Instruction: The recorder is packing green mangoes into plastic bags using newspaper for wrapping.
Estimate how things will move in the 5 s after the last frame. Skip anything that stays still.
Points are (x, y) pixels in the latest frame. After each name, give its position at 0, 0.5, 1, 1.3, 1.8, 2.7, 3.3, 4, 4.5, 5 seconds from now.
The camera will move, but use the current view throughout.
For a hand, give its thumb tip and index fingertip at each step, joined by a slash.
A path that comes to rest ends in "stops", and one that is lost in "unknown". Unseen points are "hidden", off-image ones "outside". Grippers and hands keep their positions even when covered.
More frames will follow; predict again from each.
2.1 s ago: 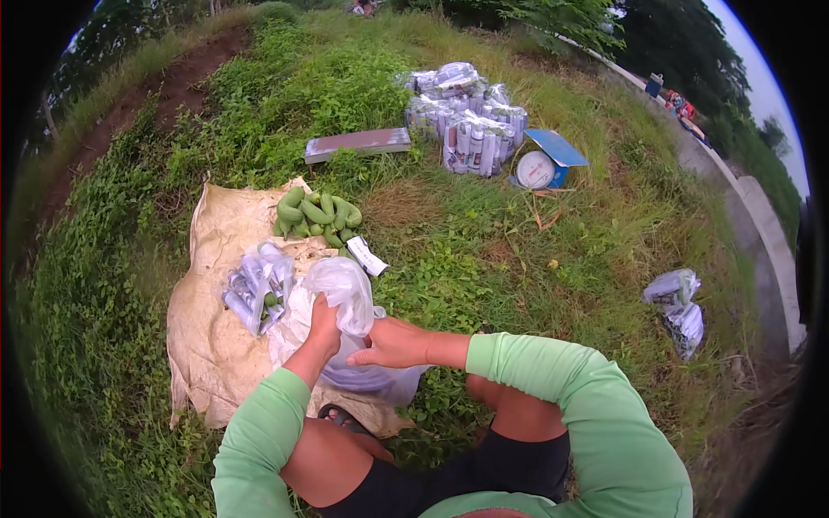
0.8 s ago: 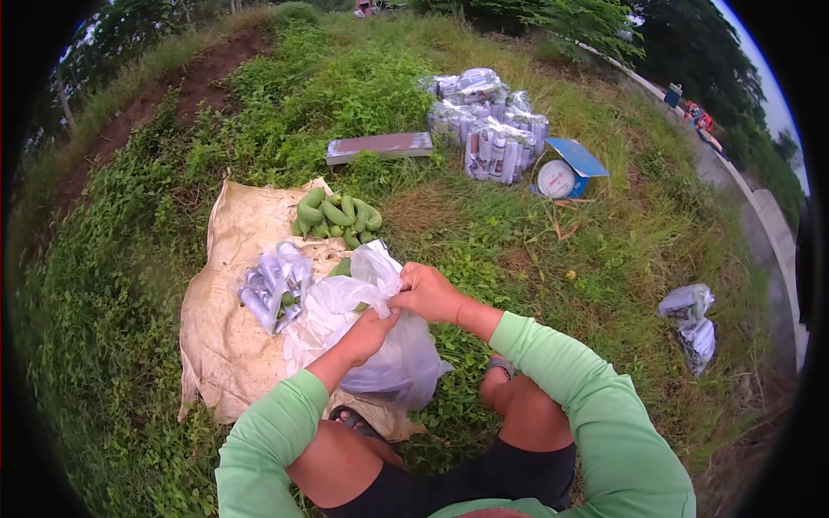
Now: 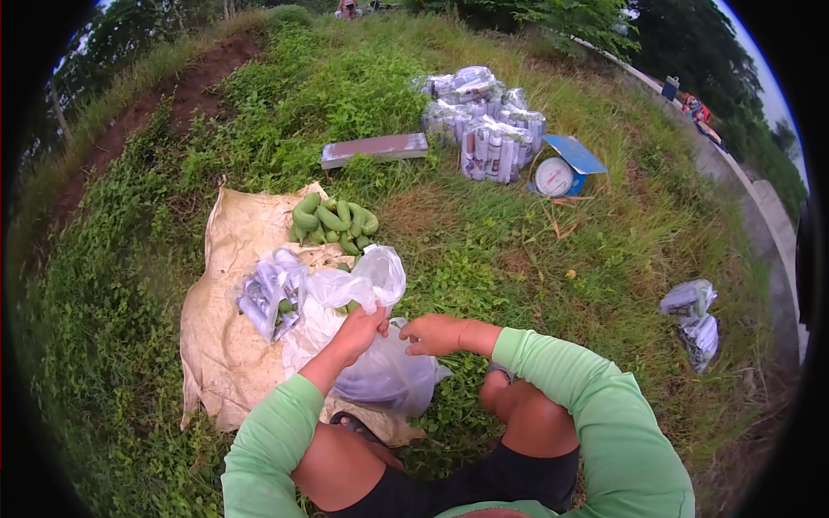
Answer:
large white plastic bag: (386, 356) (381, 359) (378, 373) (373, 378) (364, 377) (293, 406) (283, 419) (283, 419) (279, 418) (271, 409)
left hand: (383, 302)/(387, 319) (381, 336)/(380, 339) (365, 361)/(372, 352) (361, 371)/(370, 364) (336, 336)/(331, 352) (290, 444)/(279, 446) (309, 392)/(297, 370) (308, 498)/(276, 473) (308, 439)/(303, 430) (201, 394)/(205, 387)

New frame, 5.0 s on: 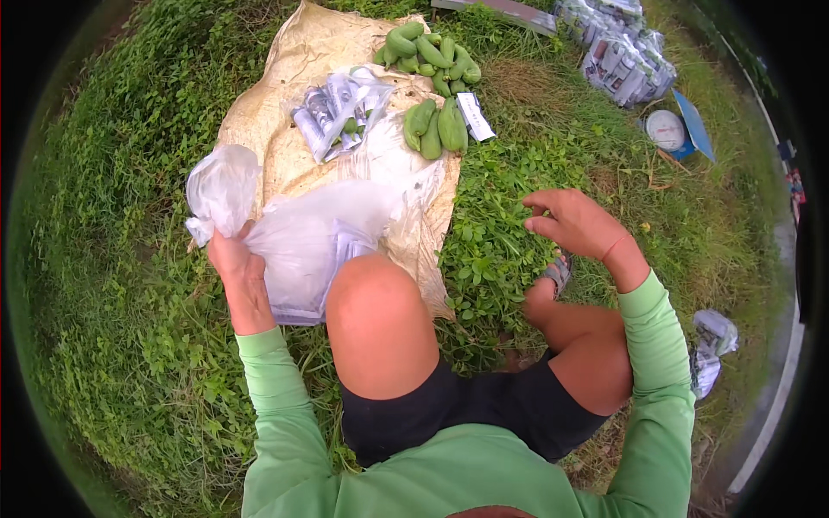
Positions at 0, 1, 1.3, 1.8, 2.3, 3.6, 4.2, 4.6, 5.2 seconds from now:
large white plastic bag: (304, 240) (595, 154) (585, 184) (571, 181) stops
left hand: (219, 209)/(227, 201) (608, 110)/(612, 115) (545, 198)/(554, 184) (317, 157)/(315, 138) (306, 173)/(302, 146) (393, 359)/(391, 349) (395, 376)/(394, 358) (428, 357)/(435, 342) (417, 201)/(421, 204)
right hand: (531, 225)/(529, 206) (494, 310)/(489, 292) (496, 297)/(496, 285) (638, 197)/(632, 182) (642, 231)/(640, 218) (597, 279)/(602, 265) (614, 282)/(620, 274) (483, 159)/(485, 151) (494, 105)/(490, 100)

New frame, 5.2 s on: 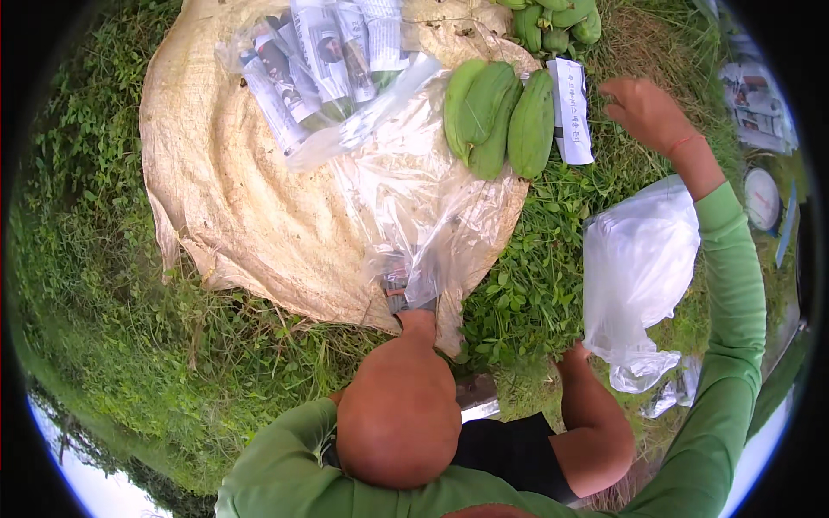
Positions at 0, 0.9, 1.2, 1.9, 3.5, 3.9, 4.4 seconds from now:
large white plastic bag: (637, 265) (637, 265) (637, 265) (659, 272) (666, 263) (665, 275) (665, 289)
left hand: (447, 401)/(453, 367) (323, 275)/(322, 255) (199, 274)/(196, 208) (550, 318)/(582, 248) (641, 321)/(633, 302) (657, 277)/(650, 260) (662, 296)/(656, 281)
right hand: (612, 108)/(607, 90) (555, 366)/(566, 358) (637, 373)/(640, 369) (588, 288)/(587, 278) (638, 233)/(643, 221) (653, 271)/(658, 260) (657, 295)/(664, 287)

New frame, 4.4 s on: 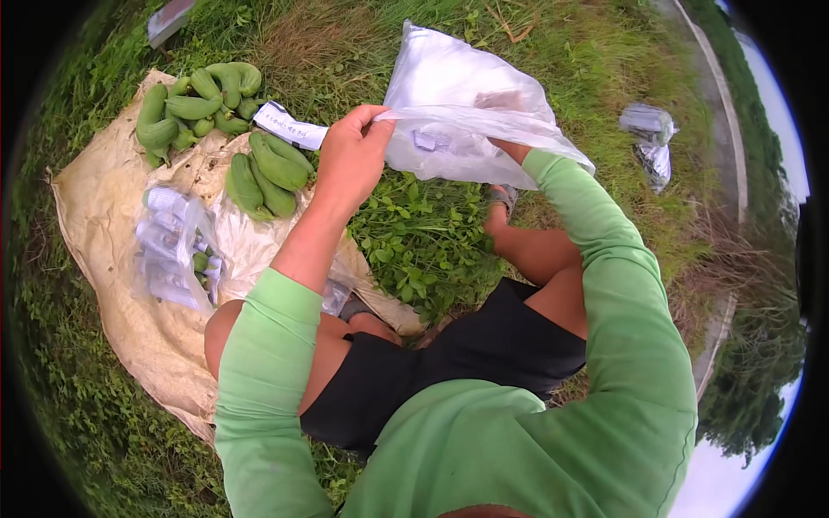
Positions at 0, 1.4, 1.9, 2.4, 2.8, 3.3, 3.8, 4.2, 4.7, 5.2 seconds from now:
large white plastic bag: (469, 106) (467, 110) (471, 111) (468, 107) (467, 111) (473, 109) (464, 108) (454, 80) stops
stack of newspaper sheets: (438, 140) (424, 137) (425, 136) (418, 147) (434, 153) (438, 150) (445, 171) (406, 284) (360, 399) (343, 331)
left hand: (391, 119)/(392, 119) (370, 120)/(371, 125) (372, 114)/(373, 120) (374, 125)/(376, 131) (388, 135)/(385, 140) (387, 131)/(383, 135) (377, 123)/(354, 106) (389, 252)/(401, 251) (286, 370)/(326, 266) (245, 235)/(310, 186)
right hand: (489, 116)/(490, 106) (433, 121)/(432, 114) (431, 121)/(433, 112) (411, 137)/(417, 123) (421, 132)/(424, 124) (433, 121)/(434, 115) (466, 150)/(456, 151) (425, 358)/(405, 327) (487, 290)/(414, 231) (409, 282)/(387, 208)

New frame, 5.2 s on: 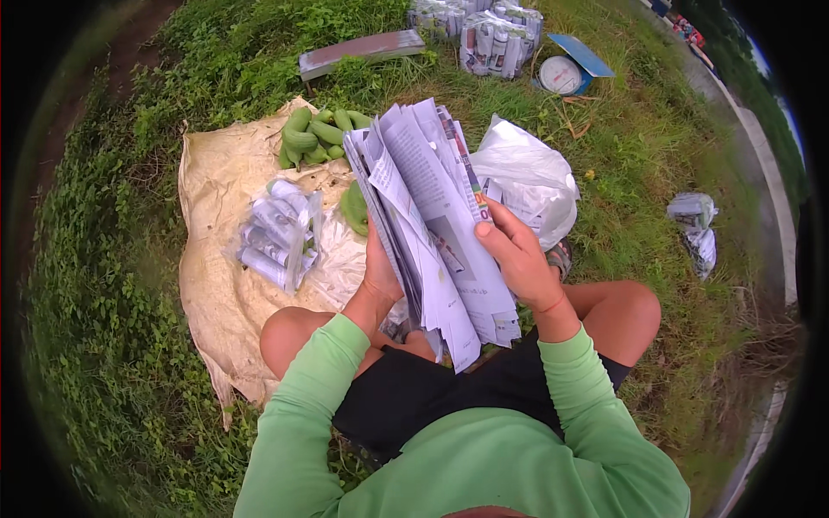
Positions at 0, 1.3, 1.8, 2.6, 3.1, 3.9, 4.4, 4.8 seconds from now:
stack of newspaper sheets: (431, 233) (559, 105) (494, 221) (492, 211) stops
long green fruit: (387, 192) (387, 192) (387, 192) (387, 192) (391, 194) (399, 196) (405, 203) (401, 205)
newspaper sheet with dark photo: hidden (578, 105) (506, 225) (499, 214) stops
left hand: (369, 203)/(418, 193) (481, 307)/(478, 301) (441, 318)/(440, 300) (454, 281)/(450, 261) (422, 264)/(413, 254) (408, 211)/(414, 198) (389, 215)/(391, 211) (418, 218)/(415, 207)
right hand: (476, 224)/(468, 197) (600, 120)/(594, 117) (521, 234)/(521, 235) (409, 219)/(415, 206) (392, 206)/(402, 196) (455, 200)/(405, 215) (444, 215)/(417, 204) (456, 225)/(445, 208)

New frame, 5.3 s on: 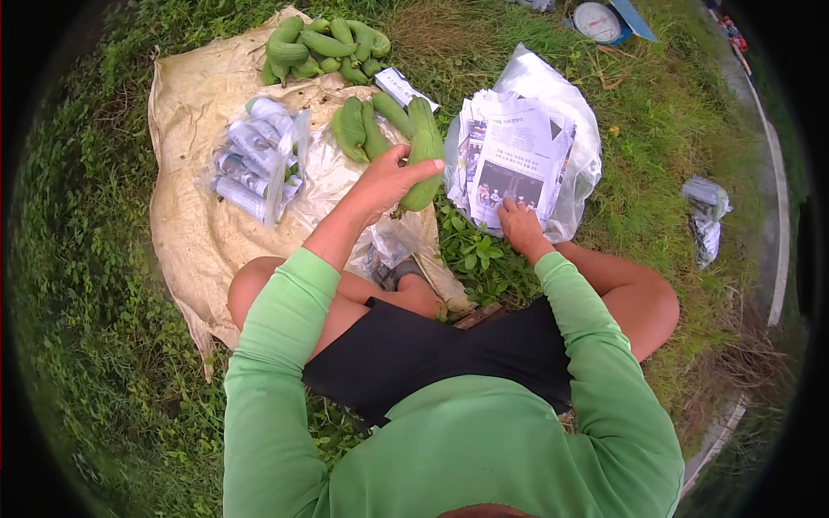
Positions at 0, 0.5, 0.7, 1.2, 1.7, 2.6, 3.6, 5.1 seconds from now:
long green fruit: (424, 155) (439, 180) (442, 191) (438, 188) (444, 180) hidden (514, 182) (497, 286)
newspaper sheet with dark photo: (516, 166) (516, 162) (515, 157) (519, 158) (518, 161) (525, 161) (522, 173) (502, 293)
left hand: (440, 162)/(427, 158) (457, 201)/(441, 188) (459, 210)/(437, 192) (448, 206)/(433, 196) (450, 202)/(431, 180) (498, 201)/(497, 185) (502, 197)/(515, 161) (461, 292)/(470, 267)
right hand: (506, 223)/(505, 214) (502, 223)/(499, 217) (506, 206)/(504, 203) (517, 197)/(517, 200) (512, 214)/(514, 215) (513, 201)/(511, 199) (520, 201)/(520, 176) (509, 301)/(499, 268)

